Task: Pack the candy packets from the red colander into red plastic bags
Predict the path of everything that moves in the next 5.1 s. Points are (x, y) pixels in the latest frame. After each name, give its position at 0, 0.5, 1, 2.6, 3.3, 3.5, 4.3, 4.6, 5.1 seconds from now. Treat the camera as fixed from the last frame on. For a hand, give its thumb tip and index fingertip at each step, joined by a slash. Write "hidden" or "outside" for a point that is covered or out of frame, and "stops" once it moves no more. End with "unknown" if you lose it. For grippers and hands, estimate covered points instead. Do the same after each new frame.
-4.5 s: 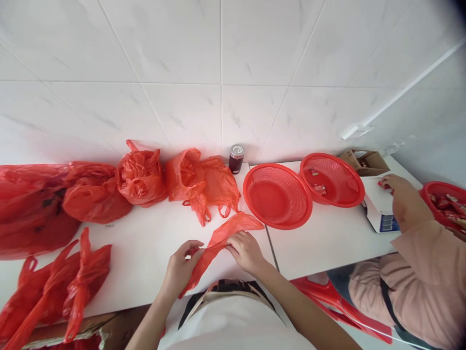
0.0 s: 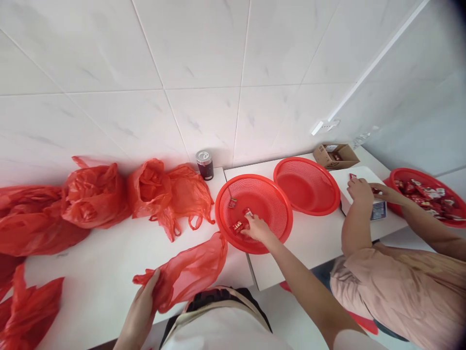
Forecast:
red plastic bag: (189, 273) (182, 258) (181, 270) (183, 263) (182, 269) (176, 266) (166, 270) (157, 279) (176, 273)
handful of red candy packets: (245, 226) (212, 239) (192, 263) (196, 257) (196, 257) (196, 257) (196, 257) (196, 257) hidden
handful of small candy packets: hidden (236, 215) (236, 215) (230, 205) (228, 209) (227, 210) (161, 264) (149, 285) hidden
left hand: (163, 270)/(170, 272) (160, 264)/(171, 267) (148, 264)/(162, 263) (146, 261)/(151, 257) (140, 289)/(142, 287) (132, 278)/(142, 278) (111, 278)/(121, 256) (115, 289)/(121, 263) (139, 314)/(148, 300)
right hand: (241, 232)/(244, 217) (220, 231)/(219, 229) (200, 258)/(203, 261) (232, 208)/(230, 204) unknown

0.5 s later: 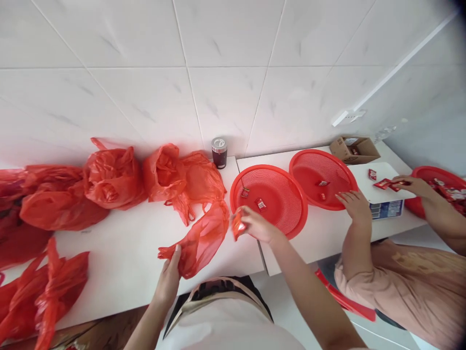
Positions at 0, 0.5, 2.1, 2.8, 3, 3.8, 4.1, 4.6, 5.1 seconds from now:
red plastic bag: (202, 241) (199, 252) (203, 246) (201, 251) (197, 248) (186, 251) (178, 259) (193, 255) (171, 270)
handful of red candy packets: (238, 225) (210, 246) (210, 241) (210, 241) (210, 241) (210, 241) (210, 241) hidden hidden
handful of small candy packets: (255, 200) (255, 200) (243, 194) (243, 197) (243, 199) (180, 246) (172, 264) hidden hidden
left hand: (182, 245)/(191, 249) (171, 245)/(182, 244) (169, 241)/(171, 238) (164, 266)/(164, 265) (157, 256)/(165, 257) (138, 255)/(144, 235) (141, 265)/(144, 242) (163, 288)/(168, 277) (117, 268)/(126, 272)
right hand: (238, 219)/(235, 216) (214, 242)/(217, 246) (245, 198)/(243, 194) unknown

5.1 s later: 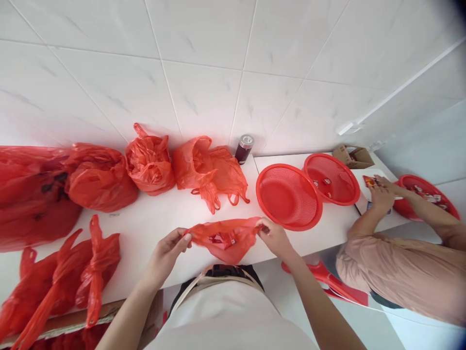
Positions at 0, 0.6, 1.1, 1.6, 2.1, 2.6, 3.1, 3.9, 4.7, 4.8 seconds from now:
red plastic bag: (226, 240) (218, 232) (208, 254) (201, 249) (216, 246) (222, 248) (220, 236) (218, 250) (218, 246) (219, 244)
left hand: (191, 232)/(192, 239) (186, 247)/(188, 248) (220, 268)/(225, 247) unknown
right hand: (260, 231)/(256, 230) (258, 219)/(254, 217) (212, 260)/(202, 258) (216, 257)/(210, 248) (222, 234)/(214, 234) (218, 228)/(208, 227) (249, 208)/(242, 205) (232, 230)/(226, 232) (249, 209)/(240, 219) (250, 206)/(243, 214)

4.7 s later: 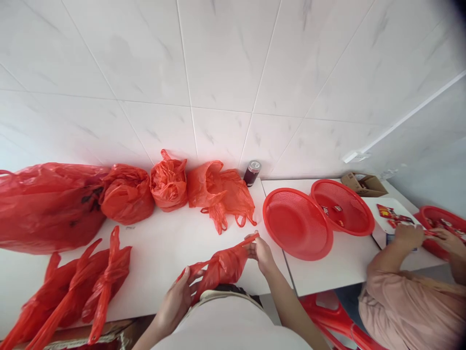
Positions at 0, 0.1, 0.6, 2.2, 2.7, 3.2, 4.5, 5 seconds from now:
red plastic bag: (224, 267) (225, 265) (220, 262) (138, 260) (142, 255) stops
red plastic bag: hidden hidden hidden (234, 197) (234, 197) (234, 197) (224, 240) (218, 259)
left hand: (192, 266)/(207, 272) (192, 268)/(208, 273) (185, 274)/(198, 277) (135, 259)/(130, 254) (206, 245)/(208, 242) (193, 261)/(193, 260) (184, 239)/(192, 233) (188, 261)/(197, 246)

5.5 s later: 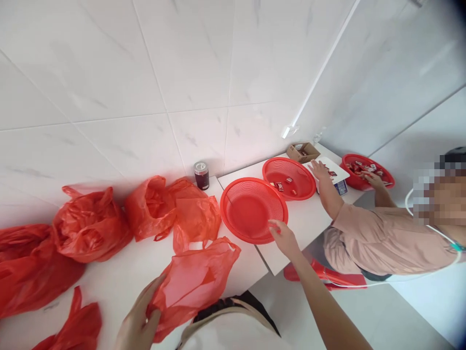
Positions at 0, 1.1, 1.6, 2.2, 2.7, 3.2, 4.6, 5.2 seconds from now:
red plastic bag: (195, 282) (222, 269) (218, 279) (179, 322) (194, 294) (214, 284) (223, 268) (219, 272)
red plastic colander: (289, 178) hidden (241, 194) (199, 245) (258, 219) stops
handful of red and white candy packets: (285, 181) (285, 181) (285, 181) (285, 181) (285, 181) (263, 216) (255, 213) (215, 260)
left hand: (155, 308)/(164, 277) (207, 286)/(207, 262) (196, 296)/(200, 273) (145, 341)/(149, 315) (162, 332)/(166, 282) (186, 303)/(184, 265) (195, 275)/(183, 261) (202, 294)/(191, 257)

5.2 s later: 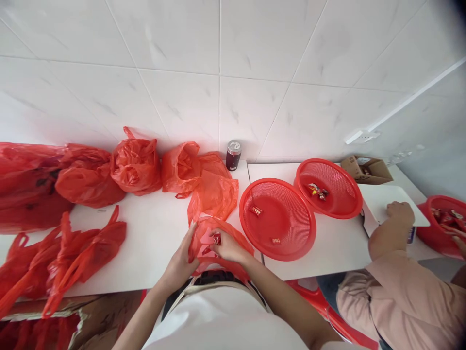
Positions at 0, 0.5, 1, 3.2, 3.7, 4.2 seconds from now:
left hand: (195, 260)/(196, 224) (189, 260)/(190, 226) (192, 252)/(185, 227) (185, 252)/(185, 252) (186, 250)/(186, 251) (180, 257)/(177, 256)
right hand: (210, 248)/(208, 238) (219, 251)/(214, 230) (272, 236)/(273, 232) unknown

